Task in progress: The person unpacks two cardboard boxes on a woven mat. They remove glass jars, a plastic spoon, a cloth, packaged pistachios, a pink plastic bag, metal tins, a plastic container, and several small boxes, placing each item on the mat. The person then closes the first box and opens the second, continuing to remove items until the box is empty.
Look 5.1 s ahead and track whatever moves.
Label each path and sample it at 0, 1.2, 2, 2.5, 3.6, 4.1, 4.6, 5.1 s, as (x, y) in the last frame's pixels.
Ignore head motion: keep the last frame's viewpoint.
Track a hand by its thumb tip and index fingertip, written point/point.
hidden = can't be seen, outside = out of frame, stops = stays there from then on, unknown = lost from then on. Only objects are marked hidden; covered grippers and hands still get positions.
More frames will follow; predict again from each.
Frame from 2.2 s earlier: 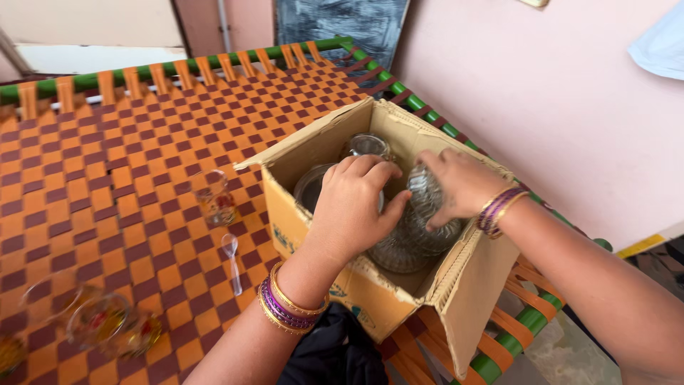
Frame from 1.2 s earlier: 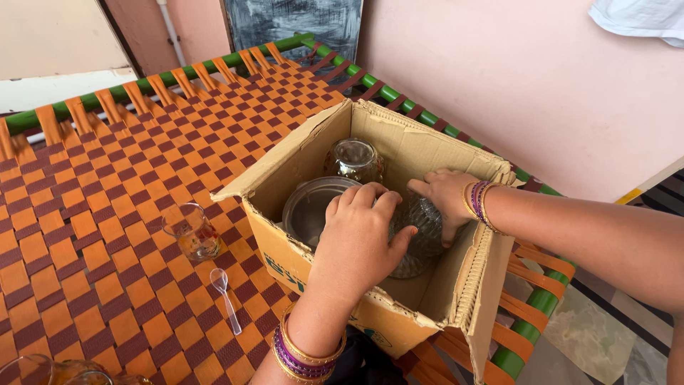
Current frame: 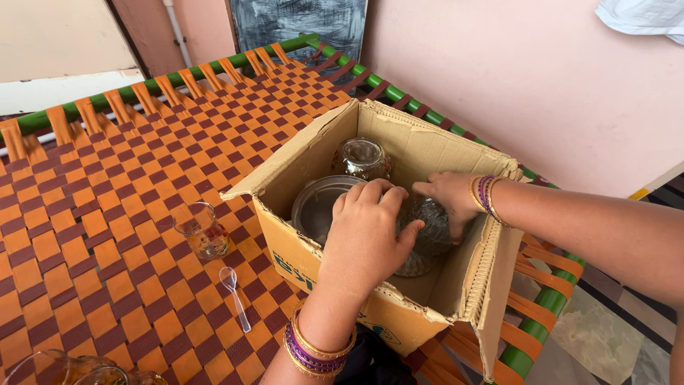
floral drinking glass: (115, 378) (115, 378) (115, 378) (115, 378) (153, 363) (189, 338) (211, 347) (196, 345)
black cloth: (372, 359) (372, 359) (372, 359) (372, 359) outside (274, 381) outside outside
left hand: (419, 226)/(402, 193) (414, 225)/(399, 193) (390, 198)/(381, 197) (250, 308)/(237, 307) (177, 366)/(113, 374) (159, 366)/(191, 328) (188, 375)/(197, 328) (189, 365)/(174, 325)
right hand: (461, 244)/(417, 191) (462, 250)/(411, 189) (435, 224)/(418, 176) outside/(346, 341) (227, 373)/(216, 340) outside (226, 383)/(218, 325) outside/(209, 342)

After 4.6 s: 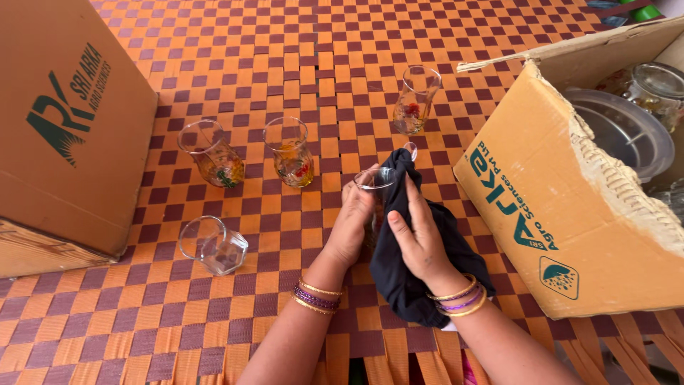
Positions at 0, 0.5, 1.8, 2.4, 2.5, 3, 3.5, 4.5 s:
floral drinking glass: (374, 192) (362, 185) (387, 201) (370, 188) (375, 191) (359, 182) (524, 232) (627, 207)
black cloth: (422, 251) (424, 251) (538, 130) stops
left hand: (365, 194)/(376, 171) (366, 188)/(359, 160) (392, 208)/(385, 171) (386, 199)/(365, 162) (390, 202)/(369, 163) (377, 192)/(330, 156) (435, 215)/(477, 147) (598, 177)/(649, 121)
right hand: (391, 215)/(403, 173) (380, 222)/(389, 182) (401, 220)/(375, 198) (409, 212)/(391, 185) (408, 212)/(396, 180) (389, 213)/(418, 164) (543, 296)/(642, 210) (661, 234)/(639, 177)

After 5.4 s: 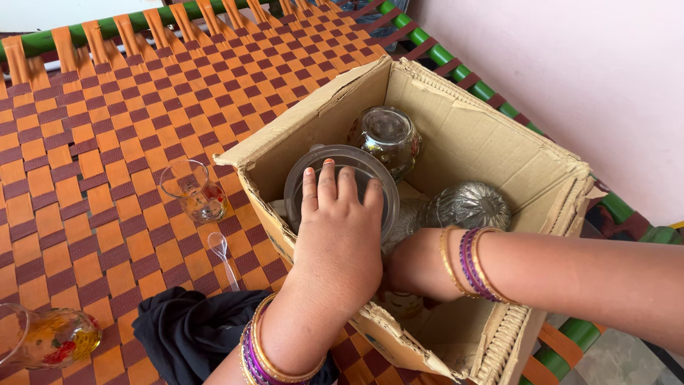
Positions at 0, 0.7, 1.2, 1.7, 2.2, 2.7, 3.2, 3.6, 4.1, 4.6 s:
ribbed glass bowl: (470, 211) (470, 211) (470, 211) (475, 212) (476, 206) (476, 206) (476, 206) (476, 206) (457, 244) (454, 248)
ribbed glass bowl: (407, 219) (407, 219) hidden hidden hidden hidden hidden hidden (403, 284) (404, 285)
floral drinking glass: (402, 296) (454, 246) (417, 238) (387, 197) (391, 202) (397, 200) (392, 198) stops
left hand: (365, 235)/(368, 171) (384, 269)/(403, 175) (421, 294)/(396, 163) (414, 246)/(334, 109) (417, 250)/(337, 117) (422, 249)/(342, 115) (418, 246)/(342, 114) (414, 246)/(342, 116) (409, 244)/(335, 117) (414, 242)/(339, 119)
right hand: (426, 300)/(387, 284) (481, 273)/(440, 218) (452, 292)/(401, 187) (504, 235)/(450, 186) (458, 225)/(431, 169) (432, 205)/(433, 202) (425, 208)/(427, 205) (422, 215)/(425, 211) (420, 224)/(423, 219) (426, 221)/(428, 215)

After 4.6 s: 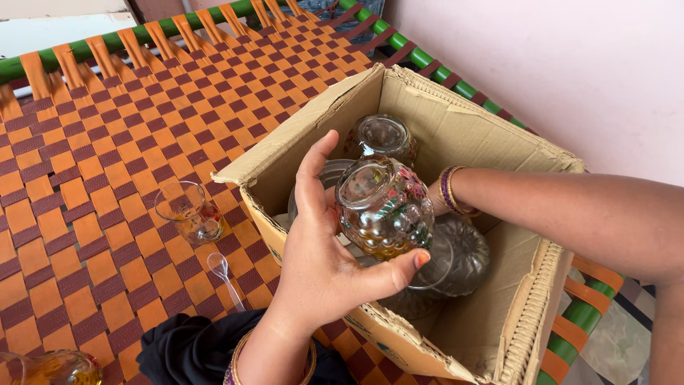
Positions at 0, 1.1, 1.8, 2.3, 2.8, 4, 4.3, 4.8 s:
ribbed glass bowl: (456, 257) (417, 315) stops
floral drinking glass: (387, 214) (383, 211) (381, 216) (413, 199) (439, 198) (427, 191) stops
floral drinking glass: (191, 213) (191, 213) (191, 213) (191, 213) (191, 213) (191, 213) (194, 221) (199, 234)
left hand: (418, 256)/(331, 136) (412, 254)/(323, 136) (415, 263)/(318, 136) (411, 263)/(263, 130) (397, 236)/(313, 143) (361, 238)/(326, 202) (218, 229)/(181, 220) (202, 236)/(199, 240)
right hand: (421, 223)/(423, 217) (413, 242)/(417, 233) (435, 203)/(426, 174) (402, 254)/(378, 163) (443, 222)/(436, 167) (414, 182)/(425, 145) (298, 170)/(321, 131) (231, 254)/(257, 220)

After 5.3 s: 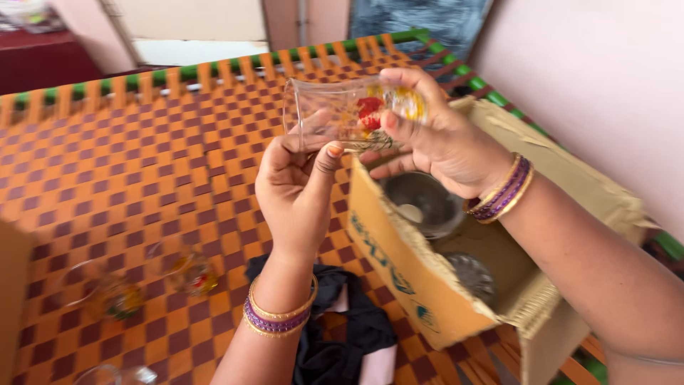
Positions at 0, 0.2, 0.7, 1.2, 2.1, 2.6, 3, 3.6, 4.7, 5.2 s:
floral drinking glass: (358, 114) (439, 112) (544, 184) (480, 210) (466, 216) (483, 212) stops
floral drinking glass: (185, 268) (185, 268) (185, 268) (185, 268) (185, 268) (185, 268) (185, 268) (221, 263) (595, 122) (553, 195)
left hand: (331, 148)/(320, 144) (422, 159)/(394, 130) (465, 206)/(459, 164) (456, 202)/(458, 164) (451, 199)/(455, 163) (450, 194)/(456, 168) (458, 189)/(454, 172) (224, 244)/(204, 222) (502, 174)/(465, 115) (504, 194)/(500, 144)
right hand: (392, 122)/(388, 81) (482, 121)/(473, 67) (561, 210)/(537, 149) (507, 221)/(461, 195) (483, 228)/(458, 205) (496, 209)/(470, 193) (487, 187)/(481, 157) (380, 242)/(365, 207) (609, 139)/(583, 84) (555, 214)/(563, 174)

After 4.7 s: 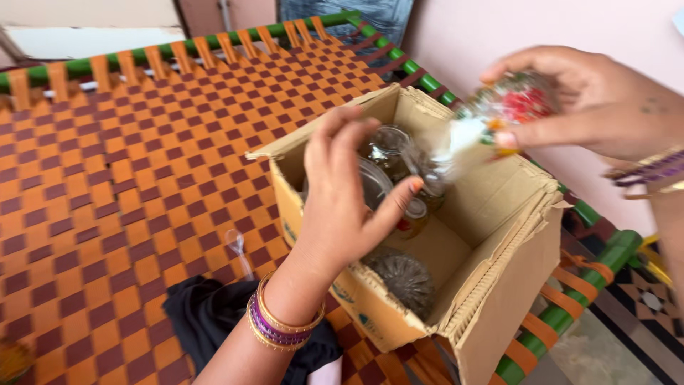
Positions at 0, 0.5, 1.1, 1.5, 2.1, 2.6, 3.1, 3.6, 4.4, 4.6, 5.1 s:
floral drinking glass: (494, 123) (475, 186) (460, 203) (458, 204) hidden hidden hidden hidden hidden hidden (478, 183)
floral drinking glass: (13, 360) (13, 360) (13, 360) (13, 360) (13, 360) (13, 360) (55, 330) (260, 204) (467, 216) (452, 237) (442, 240)
left hand: (412, 183)/(366, 124) (423, 197)/(414, 146) (422, 194)/(410, 146) (419, 194)/(409, 156) (353, 225)/(343, 202) (81, 310)/(33, 279) (31, 301)/(19, 288) (227, 233)/(199, 175) (414, 212)/(398, 170) (417, 217)/(401, 168) (418, 219)/(403, 168)
right hand: (510, 136)/(484, 82) (479, 207)/(484, 166) (464, 225)/(472, 199) (464, 225)/(475, 196) (358, 205)/(351, 177) (188, 293)/(176, 230) (191, 303)/(169, 243) (303, 241)/(263, 146) (483, 249)/(465, 192) (473, 262)/(450, 206) (455, 265)/(428, 206)

